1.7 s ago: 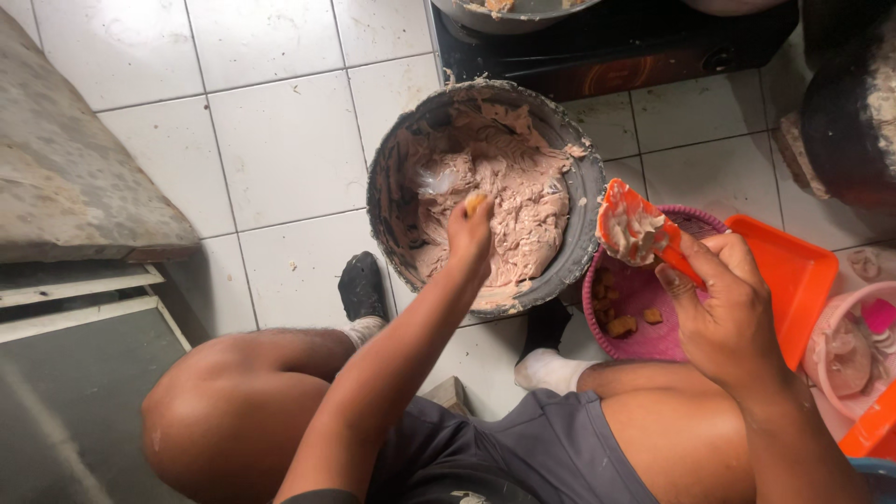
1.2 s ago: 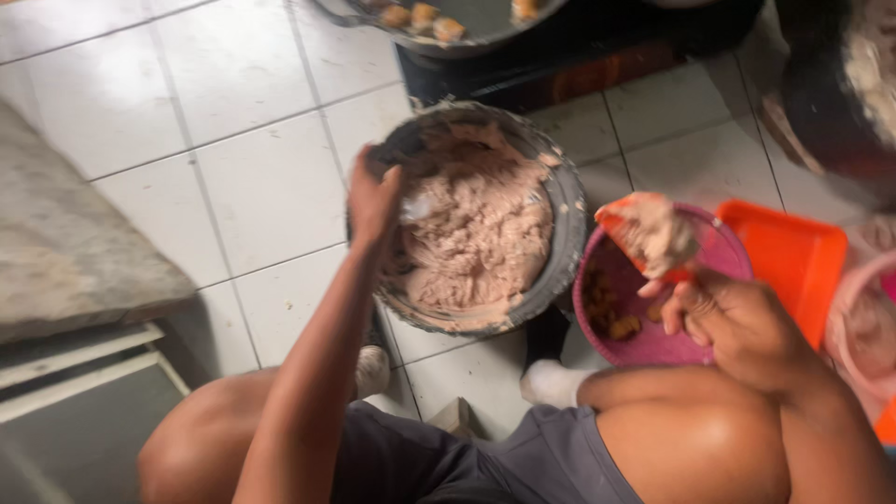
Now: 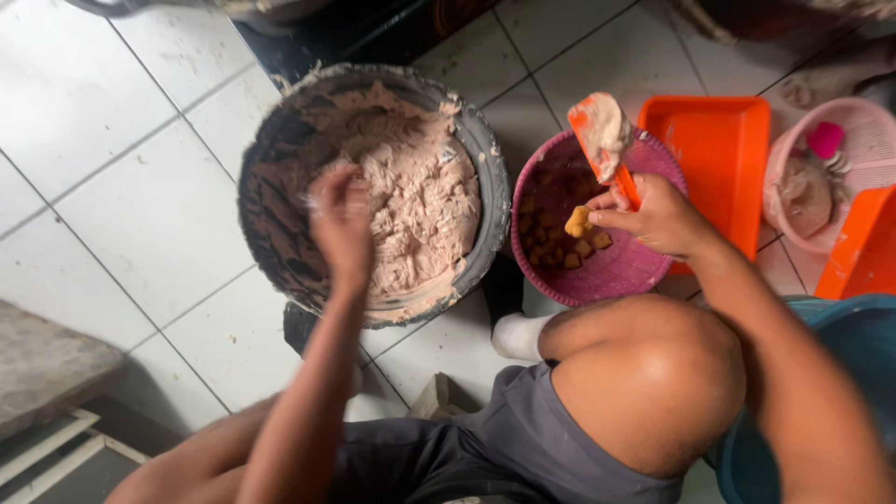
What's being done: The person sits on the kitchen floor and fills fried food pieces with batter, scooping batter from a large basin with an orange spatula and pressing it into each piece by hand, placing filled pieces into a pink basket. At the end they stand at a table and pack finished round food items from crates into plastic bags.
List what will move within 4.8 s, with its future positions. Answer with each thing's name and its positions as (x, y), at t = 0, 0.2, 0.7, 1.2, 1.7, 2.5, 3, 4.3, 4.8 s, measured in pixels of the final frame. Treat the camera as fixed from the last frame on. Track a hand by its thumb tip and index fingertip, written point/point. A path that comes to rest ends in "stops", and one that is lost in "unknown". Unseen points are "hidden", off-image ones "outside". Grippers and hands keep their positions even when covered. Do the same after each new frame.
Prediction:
orange spatula: (605, 147) (574, 118) (527, 130) (560, 112) (493, 173) (471, 190) (446, 215) (754, 128) (559, 196)
fried tofu piece: (578, 221) (549, 240) (484, 230) (499, 226) (445, 193) (343, 213) (365, 212) hidden hidden
left hand: (358, 183)/(353, 167) (526, 235)/(550, 213) (464, 236)/(454, 218) (460, 235)/(493, 217) (445, 218)/(448, 204) (384, 220)/(334, 167) (385, 225)/(351, 185) (273, 175)/(273, 164) (327, 199)/(328, 191)
right hand: (597, 216)/(628, 212) (576, 232)/(602, 226) (476, 269)/(504, 242) (518, 220)/(510, 207) (542, 230)/(525, 234) (514, 226)/(528, 199) (499, 251)/(504, 224) (690, 178)/(691, 179) (575, 218)/(578, 207)

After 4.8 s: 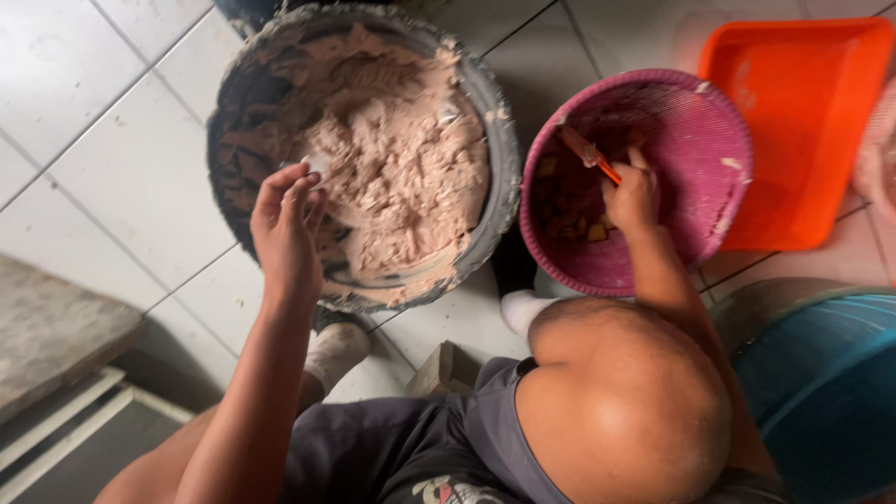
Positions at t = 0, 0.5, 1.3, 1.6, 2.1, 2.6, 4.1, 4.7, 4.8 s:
orange spatula: (588, 153) (661, 133) (373, 199) (348, 224) (294, 153) (265, 106) (493, 126) (456, 188) (460, 187)
fried tofu piece: hidden (626, 153) (290, 277) (324, 264) (329, 271) (292, 241) (509, 263) (389, 224) (383, 232)
left hand: (301, 180)/(303, 170) (403, 199)/(413, 181) (291, 265)/(284, 272) (326, 266)/(324, 267) (328, 267)/(329, 269) (288, 248)/(287, 241) (486, 262)/(503, 243) (388, 259)/(362, 190) (387, 277)/(352, 183)
right hand: (605, 180)/(610, 167) (624, 176)/(627, 161) (409, 229)/(400, 224) (365, 244)/(361, 249) (289, 151)/(282, 146) (324, 161)/(318, 168) (513, 235)/(513, 216) (530, 237)/(518, 199) (535, 230)/(538, 190)

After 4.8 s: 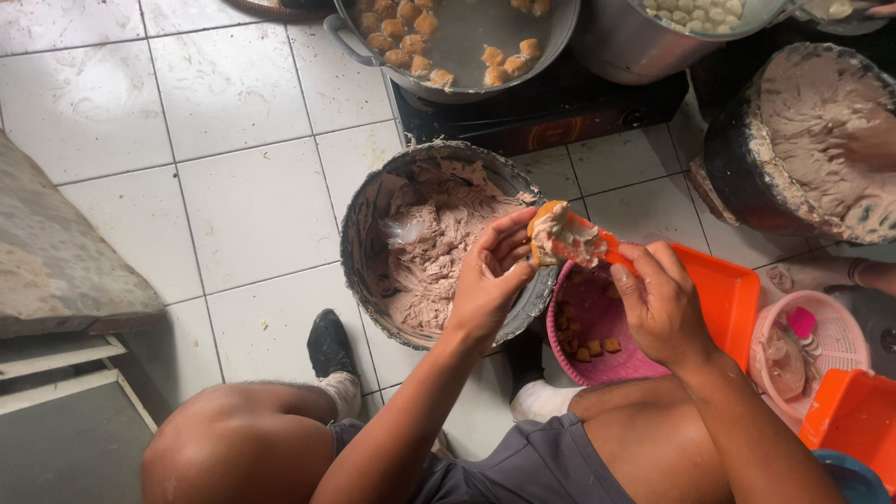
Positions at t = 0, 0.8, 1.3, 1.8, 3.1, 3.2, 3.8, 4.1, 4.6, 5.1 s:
orange spatula: (574, 238) (583, 253) (616, 221) (715, 210) (657, 294) (657, 295) (589, 328) (635, 286) (691, 238) (661, 219)
fried tofu piece: (543, 238) (498, 247) (439, 227) hidden hidden hidden hidden hidden hidden hidden
fried tofu piece: hidden hidden hidden hidden hidden hidden hidden (603, 320) (613, 285) (592, 281)
left hand: (537, 264)/(533, 209) (506, 258)/(499, 232) (455, 234)/(450, 228) (457, 127)/(424, 98) (546, 307)/(553, 301) (551, 300)/(559, 292) (526, 318)/(532, 313) (579, 325)/(585, 310) (598, 289)/(604, 276) (582, 289)/(575, 271)
right hand: (618, 267)/(619, 250) (618, 283)/(619, 260) (644, 264)/(606, 275) (726, 264)/(694, 270) (623, 327)/(649, 341) (624, 335)/(645, 343) (584, 352)/(594, 350) (610, 330)/(634, 335) (631, 307)/(643, 294) (593, 290)/(608, 270)

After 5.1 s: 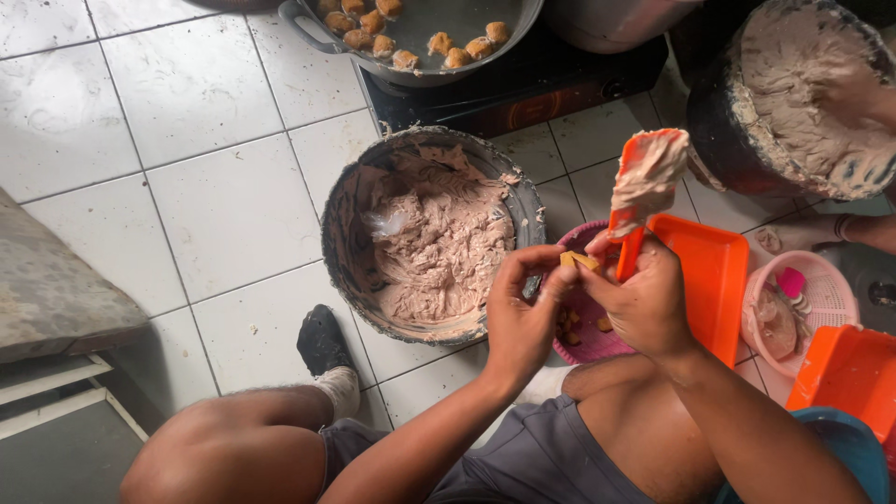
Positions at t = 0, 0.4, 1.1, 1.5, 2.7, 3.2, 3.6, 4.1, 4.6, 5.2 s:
orange spatula: (644, 193) (678, 180) (557, 223) (599, 214) (598, 213) (660, 202) (768, 230) (586, 293) (639, 254) (684, 205)
fried tofu piece: (578, 262) (582, 263) (545, 233) (552, 222) (458, 252) hidden hidden hidden hidden hidden
fried tofu piece: hidden hidden hidden hidden hidden hidden hidden hidden (602, 293) (596, 272)
left hand: (568, 271)/(559, 253) (566, 277)/(569, 246) (534, 242)/(528, 205) (549, 265)/(524, 182) (466, 242)/(462, 242) (457, 160)/(439, 146) (430, 233)/(437, 228) (460, 254)/(465, 248) (553, 285)/(560, 268) (593, 292)/(583, 280)
right hand: (580, 271)/(593, 249) (596, 266)/(613, 246) (592, 260)/(571, 254) (615, 245)/(615, 231) (632, 259)/(603, 270) (666, 250)/(627, 266) (704, 267)/(701, 272) (568, 316)/(573, 306) (612, 290)/(602, 292) (620, 280)/(618, 272)

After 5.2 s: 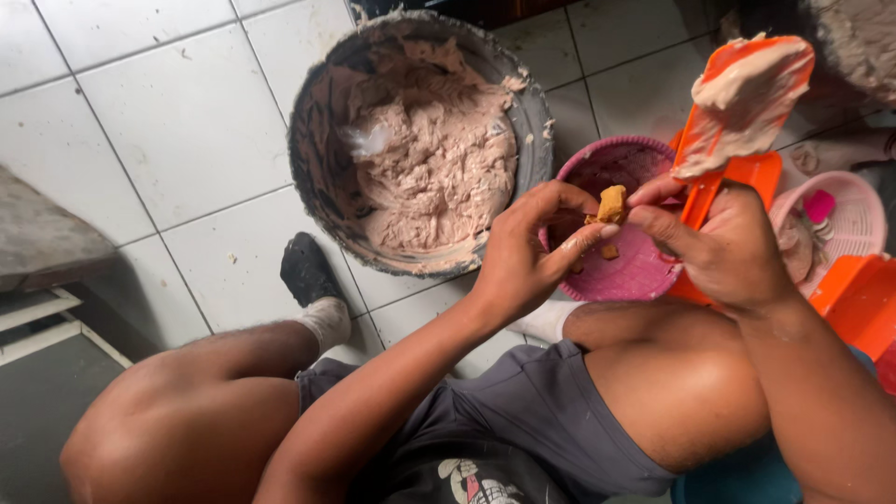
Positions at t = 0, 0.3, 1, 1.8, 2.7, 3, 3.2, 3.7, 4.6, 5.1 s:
orange spatula: (735, 119) (739, 157) (584, 207) (721, 84) (574, 155) (565, 134) (587, 126) (592, 147) (881, 76) (606, 230)
fried tofu piece: (610, 206) (601, 248) hidden hidden hidden hidden hidden hidden hidden hidden
fried tofu piece: hidden hidden hidden (612, 186) (493, 147) (528, 143) (539, 131) (479, 148) hidden hidden
left hand: (605, 231)/(593, 216) (598, 262)/(584, 249) (550, 286)/(547, 277) (606, 197)/(599, 174) (505, 134)/(510, 134) (514, 164)/(500, 94) (532, 194)/(498, 81) (502, 170)/(493, 117) (389, 88)/(362, 49) (414, 150)/(395, 117)
right hand: (638, 215)/(636, 204) (675, 210)/(676, 210) (569, 223)/(570, 216) (615, 201)/(633, 167) (601, 194)/(559, 215) (598, 184)/(573, 173) (615, 166)/(604, 150) (637, 178)/(651, 160) (780, 141)/(768, 134) (604, 255)/(604, 247)

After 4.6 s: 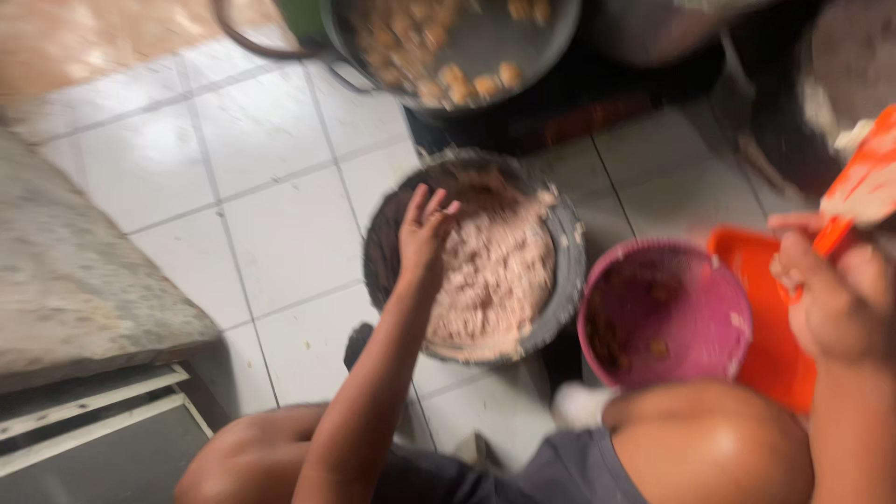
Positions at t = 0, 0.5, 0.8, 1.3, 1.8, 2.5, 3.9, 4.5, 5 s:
orange spatula: (861, 189) (654, 326) (637, 331) (624, 330) (753, 244) (541, 226) (500, 273) (486, 238) (411, 207)
fried tofu piece: hidden hidden hidden hidden (672, 323) (455, 237) (371, 302) stops
left hand: (443, 207)/(423, 180) (462, 253)/(447, 227) (481, 267)/(479, 246) (488, 273)/(487, 255) (640, 338)/(651, 309) (454, 241)/(452, 239) (374, 302)/(370, 314) stops
right hand: (785, 243)/(773, 237) (655, 351)/(654, 343) (653, 347)/(652, 344) (615, 350)/(625, 346) (695, 328)/(684, 316) (557, 273)/(562, 251) (510, 294)/(502, 295) (490, 261)/(483, 261) (412, 214)/(402, 214)

